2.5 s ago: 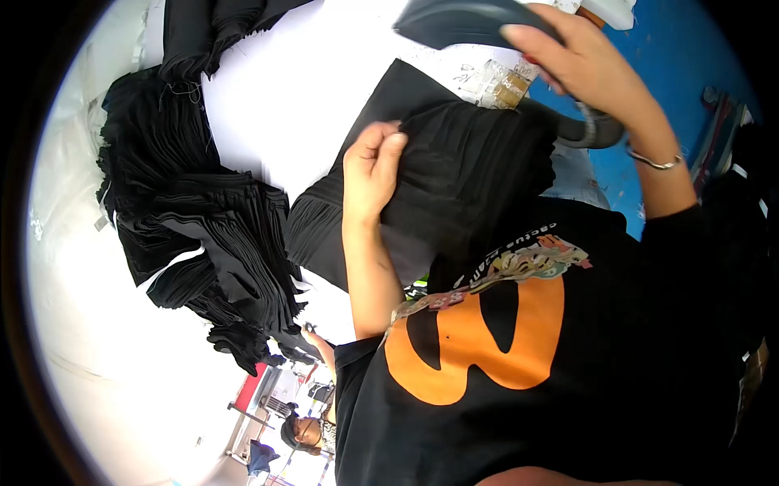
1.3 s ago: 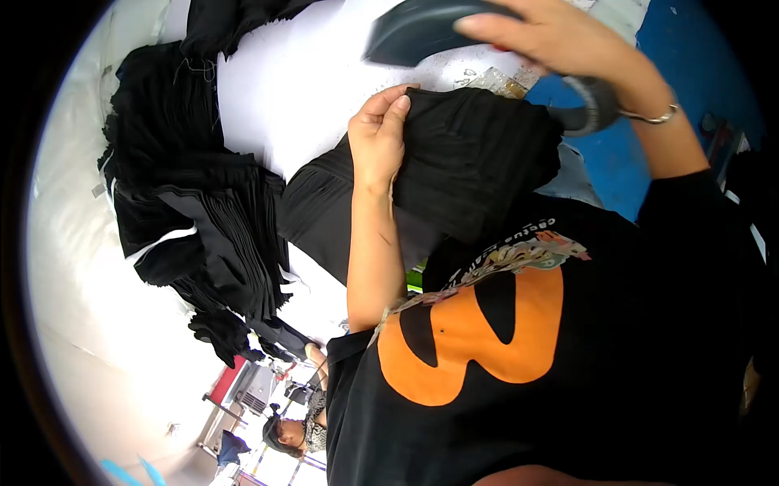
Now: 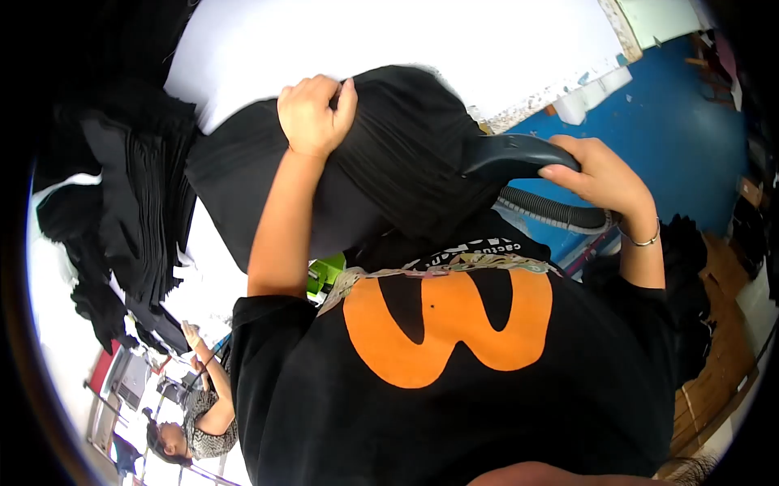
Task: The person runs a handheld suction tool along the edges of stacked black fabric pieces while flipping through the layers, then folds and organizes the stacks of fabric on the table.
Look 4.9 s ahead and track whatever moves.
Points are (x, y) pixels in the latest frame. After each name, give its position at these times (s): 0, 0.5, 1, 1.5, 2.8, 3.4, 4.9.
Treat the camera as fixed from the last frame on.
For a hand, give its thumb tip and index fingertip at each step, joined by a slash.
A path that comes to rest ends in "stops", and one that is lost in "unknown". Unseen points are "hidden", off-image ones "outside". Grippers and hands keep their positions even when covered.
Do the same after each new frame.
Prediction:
dark suction nozzle with hose: (517, 156) (608, 206) (612, 228) (628, 222) (618, 193) (614, 136) (553, 137)
stack of black fabric pieces: (347, 170) (386, 102) (432, 126) (441, 104) (434, 113) (433, 104) (274, 193)
left hand: (351, 85)/(335, 98) outside (454, 119)/(493, 102) (523, 162)/(525, 105) (477, 140)/(487, 110) (473, 141)/(467, 120) (273, 305)/(269, 281)
right hand: (542, 170)/(555, 164) (605, 232)/(583, 236) (606, 245)/(585, 240) (619, 238)/(604, 239) (612, 213)/(598, 213) (603, 151)/(588, 141) (550, 173)/(545, 167)

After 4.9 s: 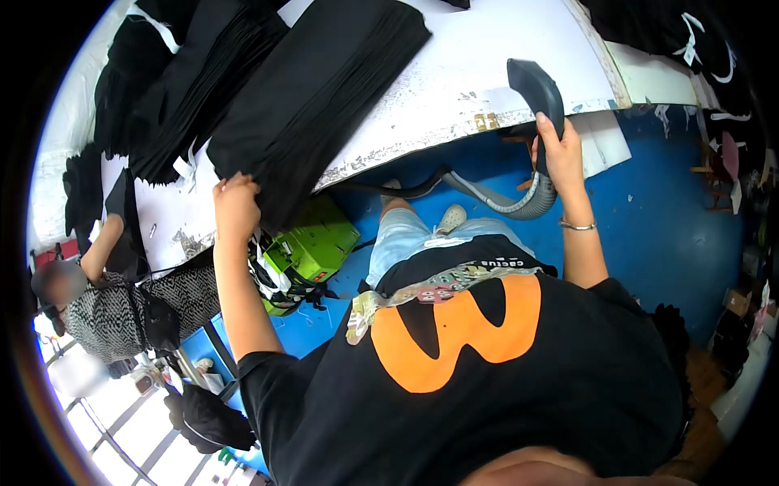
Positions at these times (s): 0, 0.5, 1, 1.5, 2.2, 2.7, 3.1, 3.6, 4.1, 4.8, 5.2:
dark suction nozzle with hose: (542, 92) (369, 136) (452, 63) (452, 46) (474, 41) (541, 28) (518, 45) (524, 45) (525, 54) (532, 77) (546, 99)
stack of black fabric pieces: (316, 103) (295, 107) (303, 95) (342, 104) (337, 91) (346, 74) (355, 79) (306, 107) (294, 108) (300, 105) (324, 96)
left hand: (253, 202)/(263, 180) (304, 162)/(303, 139) (291, 175)/(295, 153) (340, 85)/(325, 56) (271, 95)/(263, 83) (326, 178)/(311, 145) (323, 69)/(305, 48) (301, 90)/(281, 65) (300, 93)/(303, 107) (302, 111)/(317, 109) (328, 95)/(346, 108)
right hand: (538, 114)/(537, 127) (384, 159)/(404, 143) (439, 74)/(461, 95) (442, 57)/(469, 67) (472, 52)/(486, 62) (539, 40)/(545, 61) (519, 58)/(528, 77) (531, 61)/(539, 78) (530, 73)/(533, 89) (531, 94)/(530, 112) (545, 116)/(541, 137)

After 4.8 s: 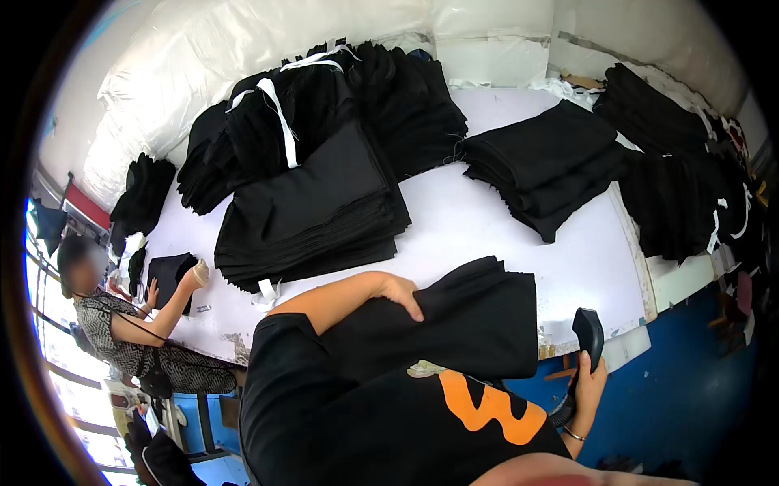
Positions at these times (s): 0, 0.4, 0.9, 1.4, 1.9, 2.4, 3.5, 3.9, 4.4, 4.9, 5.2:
dark suction nozzle with hose: (590, 334) (595, 350) (591, 358) (591, 340) (576, 318) (580, 334) (633, 314) (660, 315) (657, 297) (634, 290) (611, 318)
stack of black fabric pieces: (426, 328) (444, 328) (447, 336) (423, 309) (277, 166) (305, 201) (289, 205) stops
stack of black fabric pieces: (548, 158) (548, 158) (548, 158) (548, 158) (548, 158) (548, 158) (548, 158) (554, 159) (558, 164) (447, 313) (427, 327)
left hand: (417, 323)/(422, 316) (441, 316)/(445, 322) (442, 334)/(453, 338) (405, 304)/(419, 289) (224, 184)/(230, 176) (263, 223)/(269, 224) (568, 234)/(575, 222) (538, 178)/(540, 162) (519, 155)/(527, 150) (353, 367)/(358, 347) (433, 384)/(444, 368)
right hand: (587, 351)/(582, 358) (592, 365)/(584, 376) (585, 372)/(580, 381) (589, 358)/(584, 367) (574, 338)/(572, 350) (575, 353)/(571, 364) (627, 333)/(623, 337) (656, 329)/(649, 338) (654, 314)/(647, 323) (629, 306)/(623, 320) (608, 339)/(601, 349)

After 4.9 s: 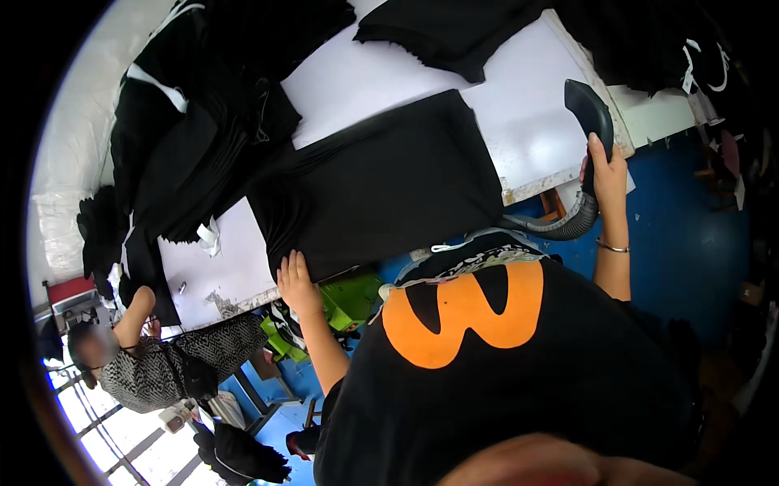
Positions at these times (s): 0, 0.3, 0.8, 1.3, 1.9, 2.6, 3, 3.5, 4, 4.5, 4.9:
dark suction nozzle with hose: (593, 114) (567, 149) (629, 209) (657, 177) (601, 125) (583, 156) (560, 180) (543, 143) (499, 158) (486, 139) (481, 137)
stack of black fabric pieces: (383, 182) (366, 204) (374, 179) (353, 108) (364, 165) (363, 180) (382, 182) (393, 209) (399, 211) (342, 218) (329, 205)
left hand: (304, 276)/(299, 253) (384, 266)/(388, 245) (435, 196)/(431, 169) (258, 228)/(244, 205) (320, 245)/(313, 247) (275, 253)/(245, 257) (409, 137)/(377, 108) (426, 169)/(402, 139) (436, 166)/(412, 137) (341, 252)/(327, 229) outside
right hand: (591, 135)/(588, 153) (568, 177)/(564, 191) (630, 233)/(620, 242) (661, 193)/(650, 205) (610, 142)/(605, 155) (584, 185)/(579, 195) (556, 209)/(554, 212) (540, 161)/(542, 179) (497, 175)/(520, 183) (466, 151)/(485, 154) (405, 161)/(424, 149)

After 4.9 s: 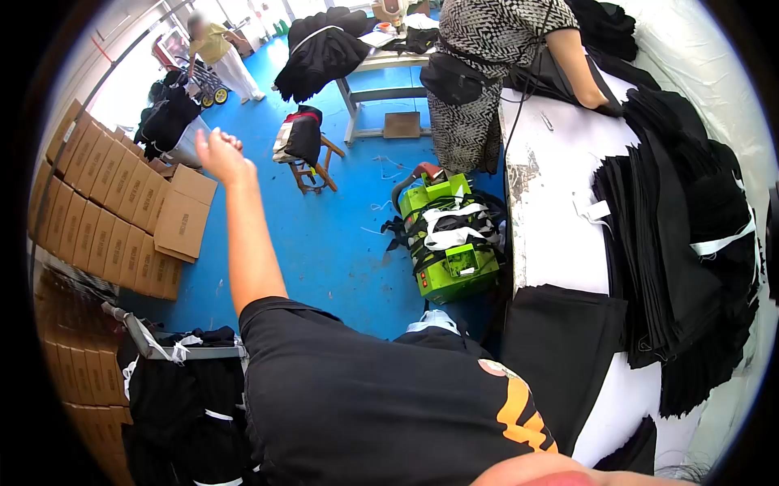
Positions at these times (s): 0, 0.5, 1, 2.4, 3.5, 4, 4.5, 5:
stack of black fabric pieces: (562, 364) (557, 375) (516, 397) (527, 407) (524, 399) stops
left hand: (218, 134)/(208, 132) (574, 433)/(586, 434) (550, 455)/(567, 447) (535, 481)/(538, 484) (536, 471)/(534, 468) (532, 475)/(538, 476) (529, 467)/(531, 461) (528, 479)/(536, 481)
right hand: (562, 451)/(559, 457) outside outside outside outside outside outside outside

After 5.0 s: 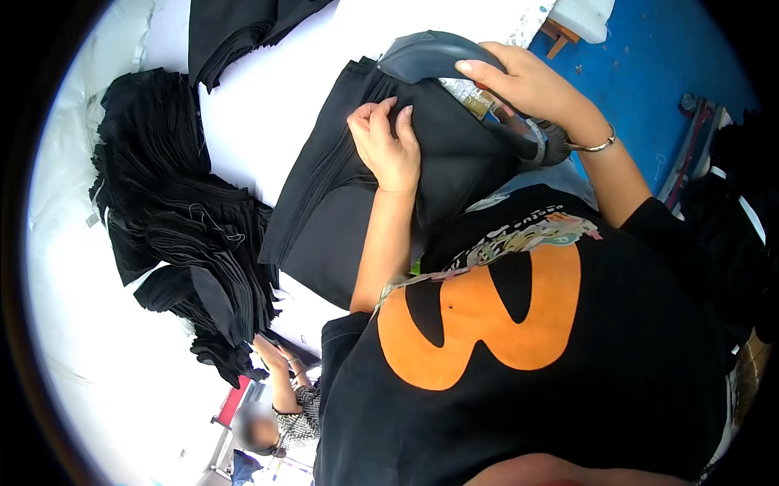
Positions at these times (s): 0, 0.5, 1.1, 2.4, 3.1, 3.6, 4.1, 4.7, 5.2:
dark suction nozzle with hose: (438, 56) (491, 80) (442, 41) (429, 91) (426, 60) (443, 62) (434, 75) (401, 73) (454, 98)
stack of black fabric pieces: (383, 188) (386, 179) (395, 177) (372, 182) (381, 178) (371, 168) (368, 183) stops
left hand: (408, 105)/(392, 100) (396, 123)/(386, 122) (404, 153)/(399, 151) (395, 118)/(387, 117) (386, 107)/(379, 106) (377, 132)/(374, 127) (389, 113)/(368, 108) (380, 126)/(373, 130) (384, 111)/(377, 112)
right hand: (464, 71)/(488, 84) (503, 78)/(519, 95) (468, 55)/(475, 61) (452, 104)/(466, 83) (455, 74)/(468, 72) (466, 75)/(479, 71) (451, 98)/(477, 79) (419, 99)/(449, 76) (460, 118)/(482, 95)

